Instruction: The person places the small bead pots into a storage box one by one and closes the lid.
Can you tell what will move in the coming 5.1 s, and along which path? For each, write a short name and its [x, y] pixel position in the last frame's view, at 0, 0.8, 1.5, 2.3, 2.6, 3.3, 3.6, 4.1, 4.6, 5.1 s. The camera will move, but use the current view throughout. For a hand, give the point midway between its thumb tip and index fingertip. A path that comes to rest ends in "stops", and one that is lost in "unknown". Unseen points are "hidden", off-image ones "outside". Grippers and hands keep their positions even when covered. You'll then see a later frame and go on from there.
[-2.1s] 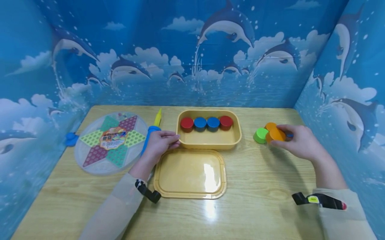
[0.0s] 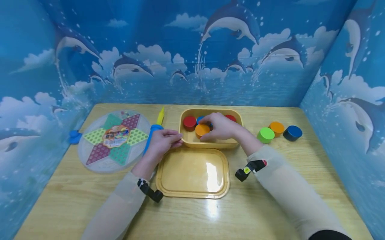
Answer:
orange bead pot: [202, 131] [189, 135] stops
green bead pot: [266, 135] [266, 135] [266, 135] [266, 135] [266, 135] [260, 133] [255, 136] [260, 133] [240, 124] [212, 132]
right hand: [199, 131] [188, 135] [215, 119] [266, 121] [264, 131] [257, 133] [251, 136] [255, 133] [235, 124] [208, 132]

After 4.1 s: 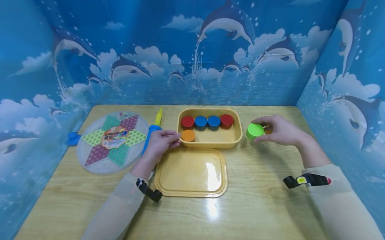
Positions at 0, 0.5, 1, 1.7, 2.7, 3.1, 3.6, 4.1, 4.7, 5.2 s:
green bead pot: [255, 131] [236, 123] [209, 131] [205, 135] [202, 135] stops
orange bead pot: [268, 130] [268, 130] [268, 130] [268, 130] [268, 130] [268, 130] [268, 130] [271, 125] [249, 119] [227, 125]
right hand: [252, 132] [232, 124] [206, 132] [205, 134] [211, 127] [239, 113] [265, 120] [268, 125] [246, 118] [224, 125]

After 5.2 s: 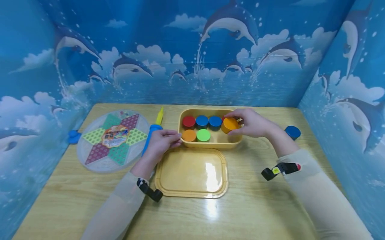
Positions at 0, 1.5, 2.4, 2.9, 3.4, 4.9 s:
orange bead pot: [230, 125] [217, 135] stops
blue bead pot: [292, 133] [292, 133] [292, 133] [292, 133] [294, 133] [238, 123]
right hand: [226, 126] [217, 133] [266, 127] [292, 128] [293, 130] [235, 123]

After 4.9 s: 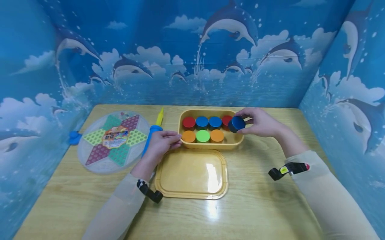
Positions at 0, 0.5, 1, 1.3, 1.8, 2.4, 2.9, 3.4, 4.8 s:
blue bead pot: [237, 124] [231, 130] [231, 132] [231, 134] stops
right hand: [235, 124] [228, 131] [229, 133] [228, 135] [228, 136] [227, 134] [235, 127] [247, 132] [231, 163]

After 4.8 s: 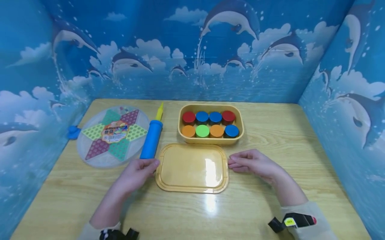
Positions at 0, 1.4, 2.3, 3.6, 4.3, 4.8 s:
yellow storage box lid: [192, 168] [204, 169] [210, 158] [209, 115] [213, 110] [215, 114]
left hand: [158, 162] [170, 155] [172, 149] [165, 112] [175, 106] [177, 111]
right hand: [231, 158] [239, 160] [247, 149] [251, 103] [253, 101] [250, 110]

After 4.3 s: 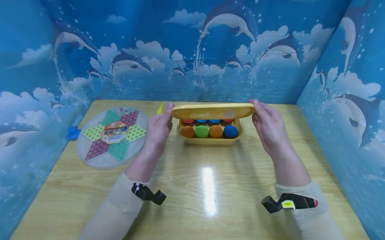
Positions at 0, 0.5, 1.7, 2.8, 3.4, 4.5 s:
yellow storage box lid: [212, 111] [214, 114] [213, 118] [210, 121] stops
left hand: [175, 106] [176, 112] [183, 123] [184, 126] [182, 122] [190, 123]
right hand: [252, 102] [249, 110] [240, 125] [233, 128] [236, 123] [232, 125]

